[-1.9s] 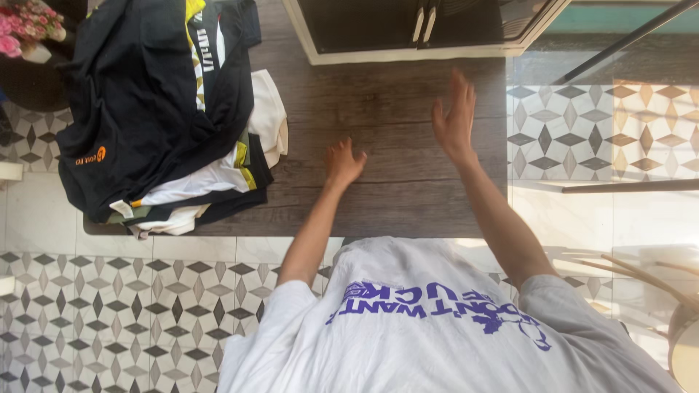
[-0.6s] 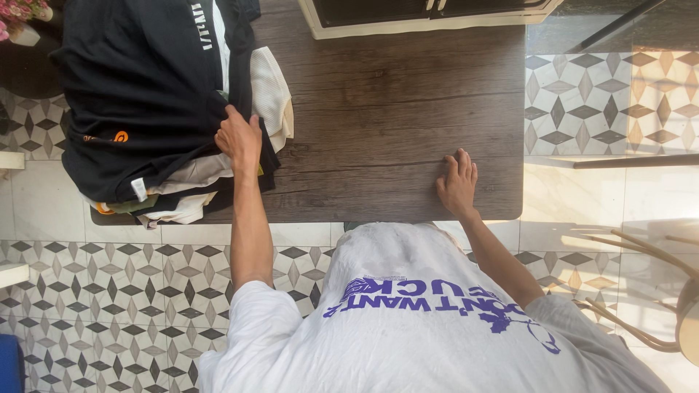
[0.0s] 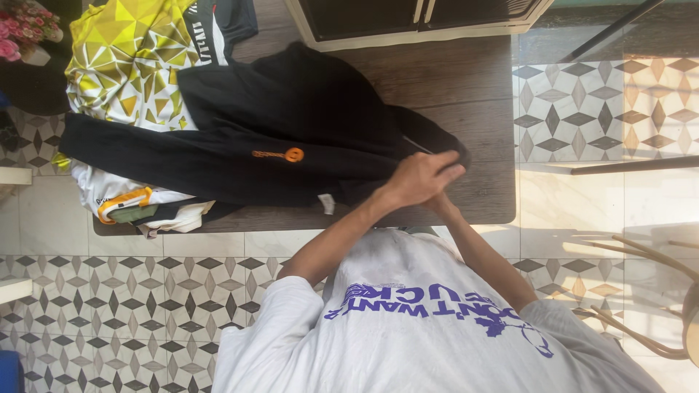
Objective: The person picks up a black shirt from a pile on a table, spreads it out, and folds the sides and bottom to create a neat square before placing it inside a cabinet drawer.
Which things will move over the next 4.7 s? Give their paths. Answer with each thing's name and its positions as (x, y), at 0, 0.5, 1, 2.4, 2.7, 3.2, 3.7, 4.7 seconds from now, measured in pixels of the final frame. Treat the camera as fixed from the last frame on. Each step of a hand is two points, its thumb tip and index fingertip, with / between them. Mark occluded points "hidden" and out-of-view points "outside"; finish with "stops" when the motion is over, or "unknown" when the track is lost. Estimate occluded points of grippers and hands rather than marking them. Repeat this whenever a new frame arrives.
black long-sleeved shirt: (300, 126) (385, 122) (474, 140) (458, 156) (434, 155) (377, 126) (391, 130) (389, 112)
left hand: (458, 172)/(454, 159) (471, 218)/(468, 175) (432, 164)/(431, 148) (377, 138)/(392, 135) (380, 125)/(409, 129) (282, 75)/(317, 67) (311, 71)/(285, 68) (361, 99)/(365, 81)
right hand: (418, 182)/(422, 165) (421, 165)/(414, 148) (492, 120)/(483, 87) (452, 94)/(443, 91) (432, 88)/(425, 87) (423, 149)/(425, 134) (465, 72)/(467, 88) (379, 161)/(403, 98)

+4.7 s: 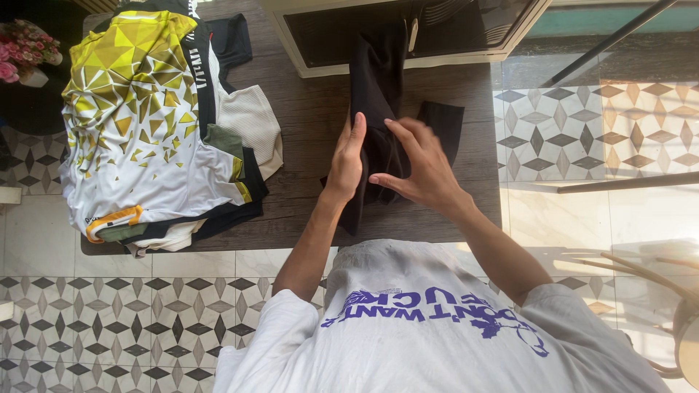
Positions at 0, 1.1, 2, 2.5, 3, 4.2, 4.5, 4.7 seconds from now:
black long-sleeved shirt: (379, 126) (401, 136) (379, 139) (378, 83) (382, 68) (295, 31) (374, 31) (397, 99)
left hand: (355, 118)/(359, 103) (378, 91)/(354, 66) (383, 68)/(379, 42) (220, 39)/(173, 20) (225, 110)/(195, 45) (160, 38)/(122, 8) (237, 76)/(202, 42) (304, 153)/(288, 137)
right hand: (373, 176)/(394, 117) (466, 62)/(461, 42) (398, 105)/(407, 82) (543, 45)/(534, 20) (563, 92)/(557, 55) unknown

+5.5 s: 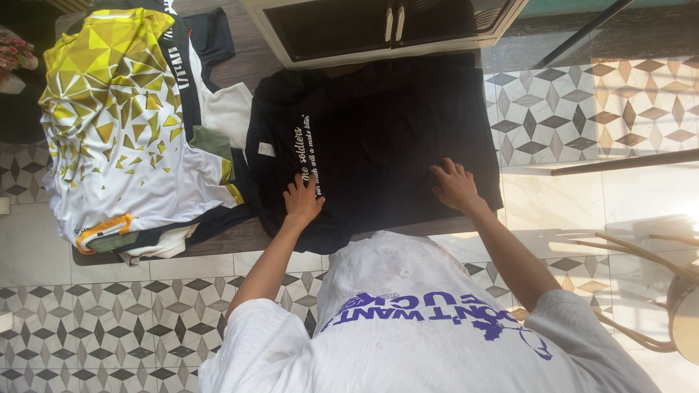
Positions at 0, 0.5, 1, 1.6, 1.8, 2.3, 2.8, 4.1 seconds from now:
black long-sleeved shirt: (377, 153) (381, 148) (383, 148) (391, 149) (388, 146) (388, 148) (383, 146) (381, 151)
left hand: (322, 198)/(311, 172) (273, 117)/(254, 102) (290, 97)/(293, 103) (316, 132)/(344, 132) (310, 128)/(315, 145) (251, 69)/(236, 81) (202, 18)/(181, 29) (330, 146)/(313, 126)
right hand: (435, 191)/(432, 166) (438, 200)/(435, 172) (436, 202)/(436, 175) (357, 170)/(358, 137) (366, 172)/(359, 152) (362, 176)/(356, 143) (418, 176)/(428, 149) (425, 131)/(432, 104)

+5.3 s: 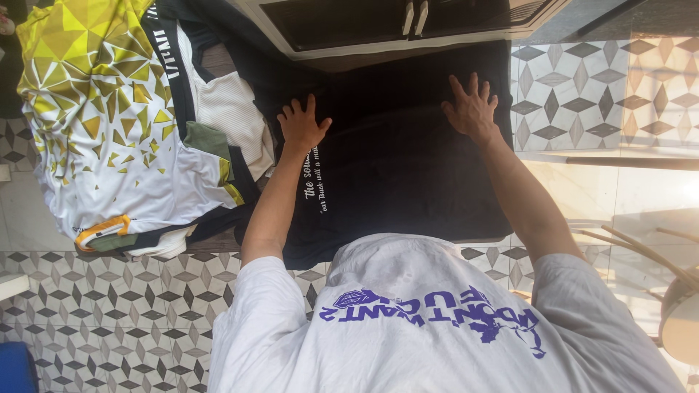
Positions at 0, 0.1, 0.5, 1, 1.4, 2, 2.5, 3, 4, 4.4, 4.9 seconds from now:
left hand: (329, 121)/(310, 95) (332, 116)/(315, 94) (315, 116)/(303, 85) (328, 195)/(312, 175) (276, 169)/(261, 163) (270, 138)/(256, 130) (262, 126)/(246, 112) (302, 112)/(293, 98) (318, 139)/(302, 113) (302, 174)/(279, 157) (308, 218)/(288, 197)
right hand: (446, 104)/(459, 75) (443, 103)/(453, 76) (452, 118)/(463, 86) (453, 199)/(467, 177) (454, 206)/(467, 184) (457, 215)/(474, 193) (457, 217)/(475, 195) (456, 171)/(471, 148) (449, 152)/(463, 124) (458, 193)/(472, 173) (460, 227)/(473, 204)

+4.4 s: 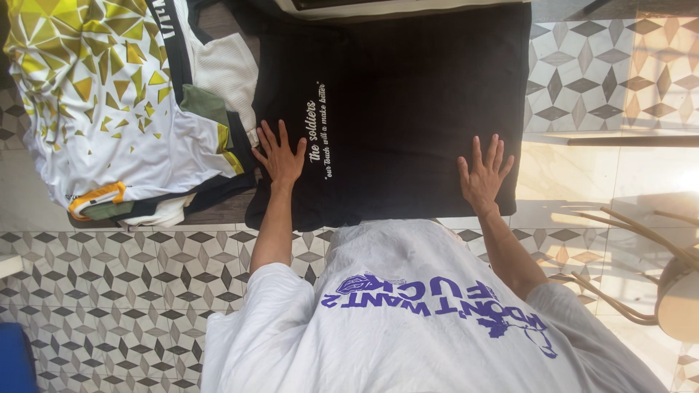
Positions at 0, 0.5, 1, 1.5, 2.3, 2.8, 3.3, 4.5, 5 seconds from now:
black long-sleeved shirt: (391, 118) (392, 116) (390, 115) (391, 117) (388, 112) (384, 89) (388, 87) (392, 88) (398, 86)
left hand: (303, 140)/(280, 122) (309, 184)/(289, 163) (319, 224)/(310, 203) (297, 219)/(296, 213) (288, 192)/(284, 178) (284, 120)/(276, 106) (308, 199)/(281, 190) (296, 173)/(295, 177) (277, 16)/outside
right hand: (462, 160)/(477, 139) (463, 194)/(476, 172) (463, 218)/(466, 200) (482, 215)/(480, 209) (509, 163)/(508, 156) (505, 91)/(504, 82) (477, 145)/(482, 125) (462, 148)/(469, 128) (372, 124)/(372, 90)

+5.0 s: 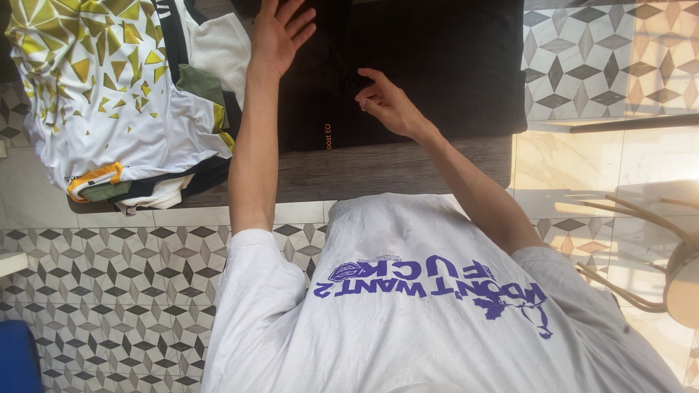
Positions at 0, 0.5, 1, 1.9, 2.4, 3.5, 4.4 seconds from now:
black long-sleeved shirt: (388, 71) (384, 77) (383, 91) (383, 121) (385, 125) (382, 119) (379, 117)
left hand: outside (270, 136)/(249, 129) (266, 144)/(256, 146) (291, 127)/(277, 109) (337, 78)/(342, 63) (275, 145)/(270, 149) (269, 176)/(261, 181)
right hand: (361, 102)/(361, 69) (464, 127)/(476, 104) (462, 145)/(476, 121) (471, 172)/(483, 153) (470, 173)/(484, 154) (453, 152)/(459, 128) (481, 132)/(489, 112)

